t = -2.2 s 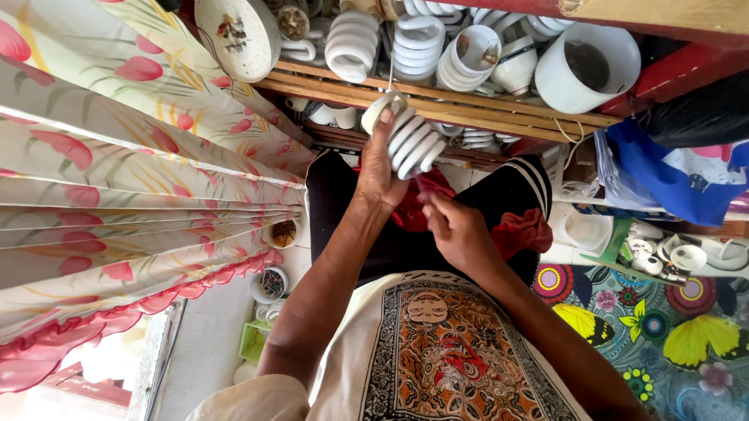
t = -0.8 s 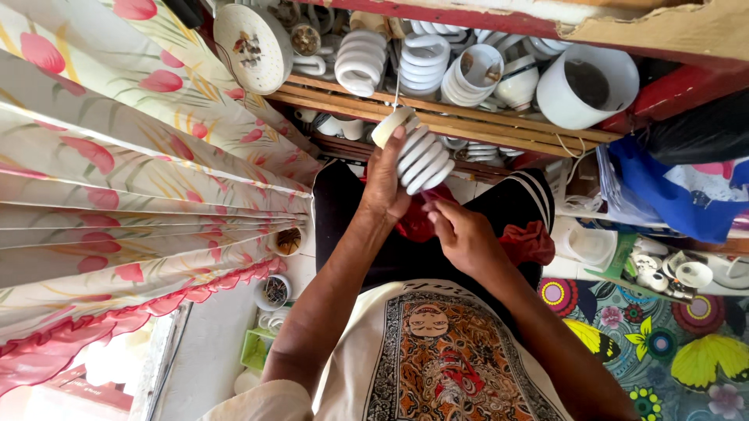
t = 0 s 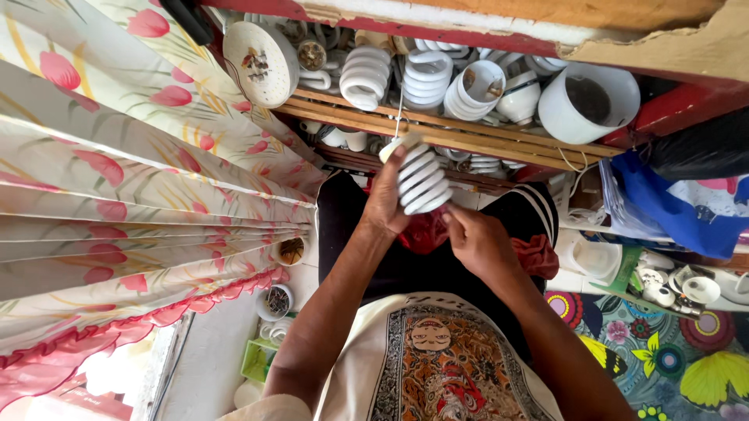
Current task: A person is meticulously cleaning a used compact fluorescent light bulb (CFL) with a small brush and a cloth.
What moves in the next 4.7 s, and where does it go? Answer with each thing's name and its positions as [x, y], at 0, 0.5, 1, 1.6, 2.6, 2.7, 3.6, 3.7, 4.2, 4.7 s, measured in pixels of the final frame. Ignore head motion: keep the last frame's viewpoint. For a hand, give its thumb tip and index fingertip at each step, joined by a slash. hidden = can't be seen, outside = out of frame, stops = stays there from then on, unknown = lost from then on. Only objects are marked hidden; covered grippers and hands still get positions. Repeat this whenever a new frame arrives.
white spiral CFL bulb: [419, 175] [422, 177] [425, 182] [414, 173] [413, 178] [417, 179] [411, 174] [412, 176] [399, 170] [420, 182]
small purple toothbrush: [446, 207] [453, 204] [437, 227] [451, 206] [422, 223] [442, 212] [431, 221] [425, 222] [429, 221] [445, 218]
left hand: [409, 139]/[421, 149] [408, 137]/[426, 145] [410, 149]/[435, 153] [395, 138]/[424, 144] [392, 149]/[416, 151] [394, 147]/[422, 151] [389, 147]/[412, 150] [394, 145]/[416, 148] [366, 142]/[398, 140] [411, 145]/[430, 151]
right hand: [445, 217]/[441, 208] [451, 215]/[446, 200] [438, 227]/[426, 225] [461, 219]/[459, 204] [431, 238]/[418, 231] [442, 222]/[437, 202] [433, 232]/[431, 225] [437, 243]/[426, 231] [451, 247]/[439, 242] [450, 223]/[444, 214]

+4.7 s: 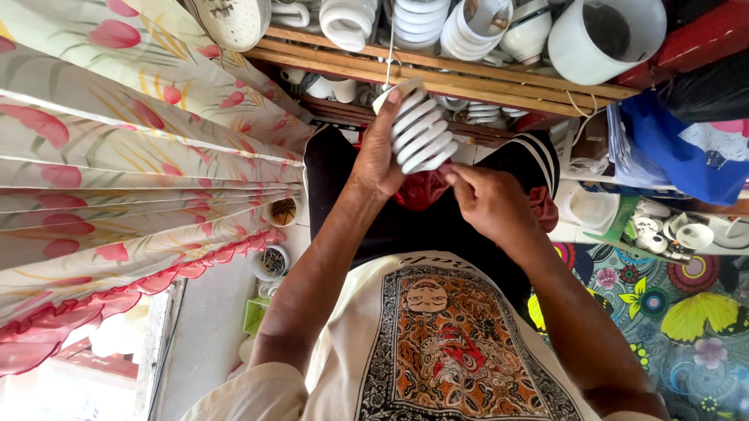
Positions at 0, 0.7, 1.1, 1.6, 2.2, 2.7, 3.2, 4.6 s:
white spiral CFL bulb: [417, 130] [416, 130] [413, 127] [419, 127] [410, 124] [415, 123] [415, 124] [393, 114]
small purple toothbrush: [444, 170] [434, 180] [445, 162] [453, 161] [426, 180] [452, 155] [422, 174] [452, 169]
left hand: [405, 86]/[428, 93] [382, 83]/[423, 89] [381, 85]/[422, 91] [390, 77]/[427, 89] [375, 86]/[417, 86] [383, 84]/[419, 87] [390, 92]/[421, 95] [371, 71]/[404, 85]
right hand: [449, 175]/[443, 166] [436, 186]/[431, 180] [445, 185]/[439, 173] [449, 171]/[451, 156] [436, 196]/[423, 185] [454, 163]/[454, 148] [430, 179]/[425, 202] [469, 200]/[460, 192]

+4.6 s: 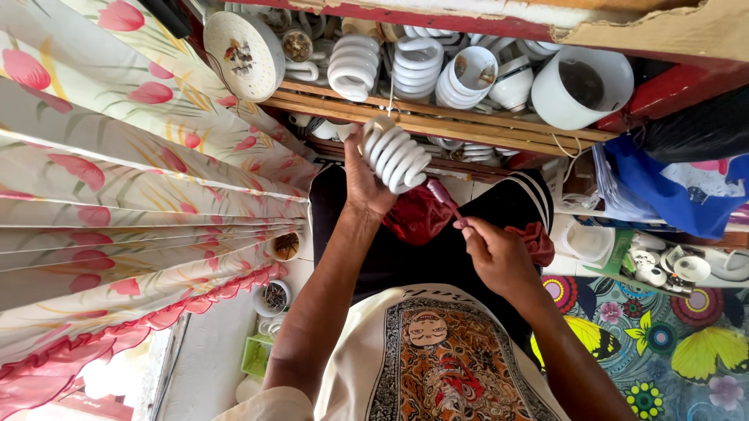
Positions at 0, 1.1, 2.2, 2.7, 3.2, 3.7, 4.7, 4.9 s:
white spiral CFL bulb: [393, 156] [427, 174] [415, 167] [417, 164] [418, 172] [417, 166] [406, 159] [416, 164]
small purple toothbrush: [448, 205] [443, 212] [432, 213] [451, 197] [429, 221] [433, 213] [431, 207] [442, 202]
left hand: [373, 120]/[403, 131] [406, 134]/[429, 147] [395, 129]/[423, 136] [390, 123]/[421, 130] [394, 140]/[429, 142] [397, 126]/[423, 135] [376, 129]/[402, 127] [397, 133]/[419, 134]
right hand: [466, 233]/[457, 226] [444, 214]/[441, 226] [434, 228]/[435, 232] [448, 207]/[447, 199] [427, 217]/[420, 231] [431, 224]/[435, 240] [437, 226]/[431, 224] [441, 213]/[440, 201]

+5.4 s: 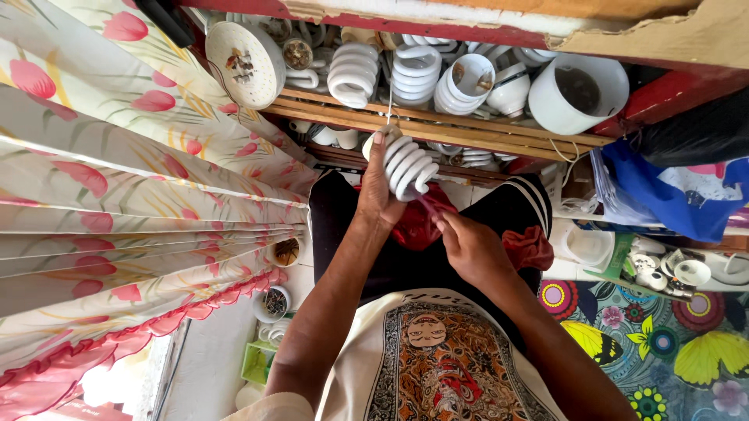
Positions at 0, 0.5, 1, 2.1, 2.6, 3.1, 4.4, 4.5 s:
white spiral CFL bulb: [405, 165] [423, 175] [419, 176] [420, 178] [422, 174] [420, 172] [400, 162] [400, 164]
small purple toothbrush: [429, 207] [437, 212] [451, 201] [453, 200] [446, 209] [430, 214] [438, 197] [441, 198]
left hand: [381, 133]/[405, 137] [407, 138]/[432, 142] [403, 140]/[418, 145] [405, 128]/[412, 153] [411, 132]/[413, 154] [402, 126]/[408, 152] [361, 129]/[390, 136] [366, 130]/[393, 139]
right hand: [438, 225]/[439, 216] [445, 218]/[438, 224] [452, 207]/[454, 194] [453, 205]/[451, 197] [448, 209]/[442, 206] [432, 216]/[429, 219] [450, 214]/[453, 202] [456, 215]/[458, 200]

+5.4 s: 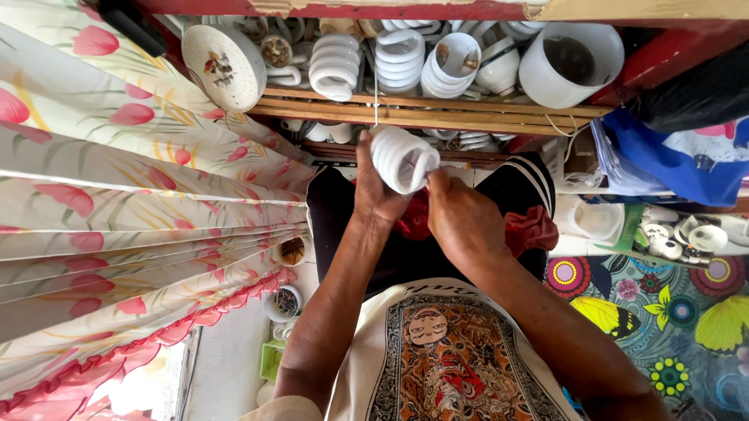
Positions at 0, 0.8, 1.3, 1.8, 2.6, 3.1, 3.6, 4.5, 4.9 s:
small purple toothbrush: [426, 180] [424, 172] [425, 169] [425, 183] [427, 185] [432, 180] [437, 177] [445, 194] [427, 183]
left hand: [368, 129]/[397, 131] [371, 131]/[398, 137] [375, 130]/[397, 139] [370, 127]/[395, 133] [373, 138]/[392, 139] [375, 132]/[392, 136] [390, 138]/[409, 142] [380, 137]/[394, 137] [373, 141]/[396, 145]
right hand: [430, 185]/[439, 186] [431, 190]/[437, 186] [443, 191]/[446, 186] [443, 206]/[442, 194] [447, 202]/[450, 192] [459, 197]/[463, 196] [469, 199]/[467, 210] [471, 216]/[478, 221] [456, 206]/[442, 186]

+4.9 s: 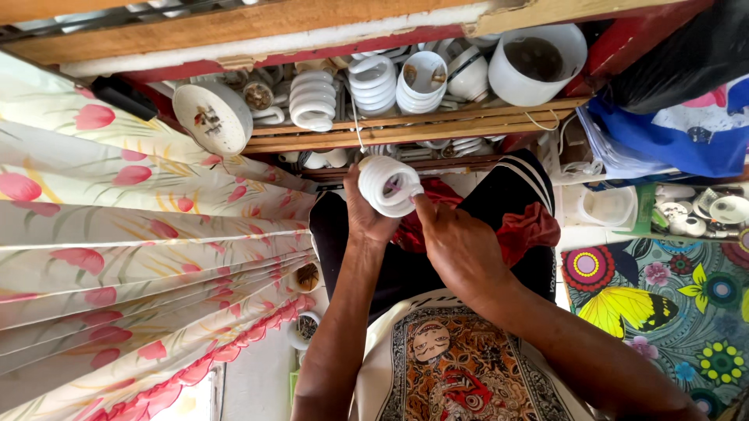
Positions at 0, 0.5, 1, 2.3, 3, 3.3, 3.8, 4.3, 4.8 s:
right hand: [441, 214]/[424, 198] [440, 218]/[435, 221] [429, 220]/[422, 224] [434, 215]/[426, 211] [422, 222]/[418, 215] [446, 220]/[439, 219] [425, 220]/[425, 211] [429, 209]/[422, 206] [425, 210]/[419, 207]

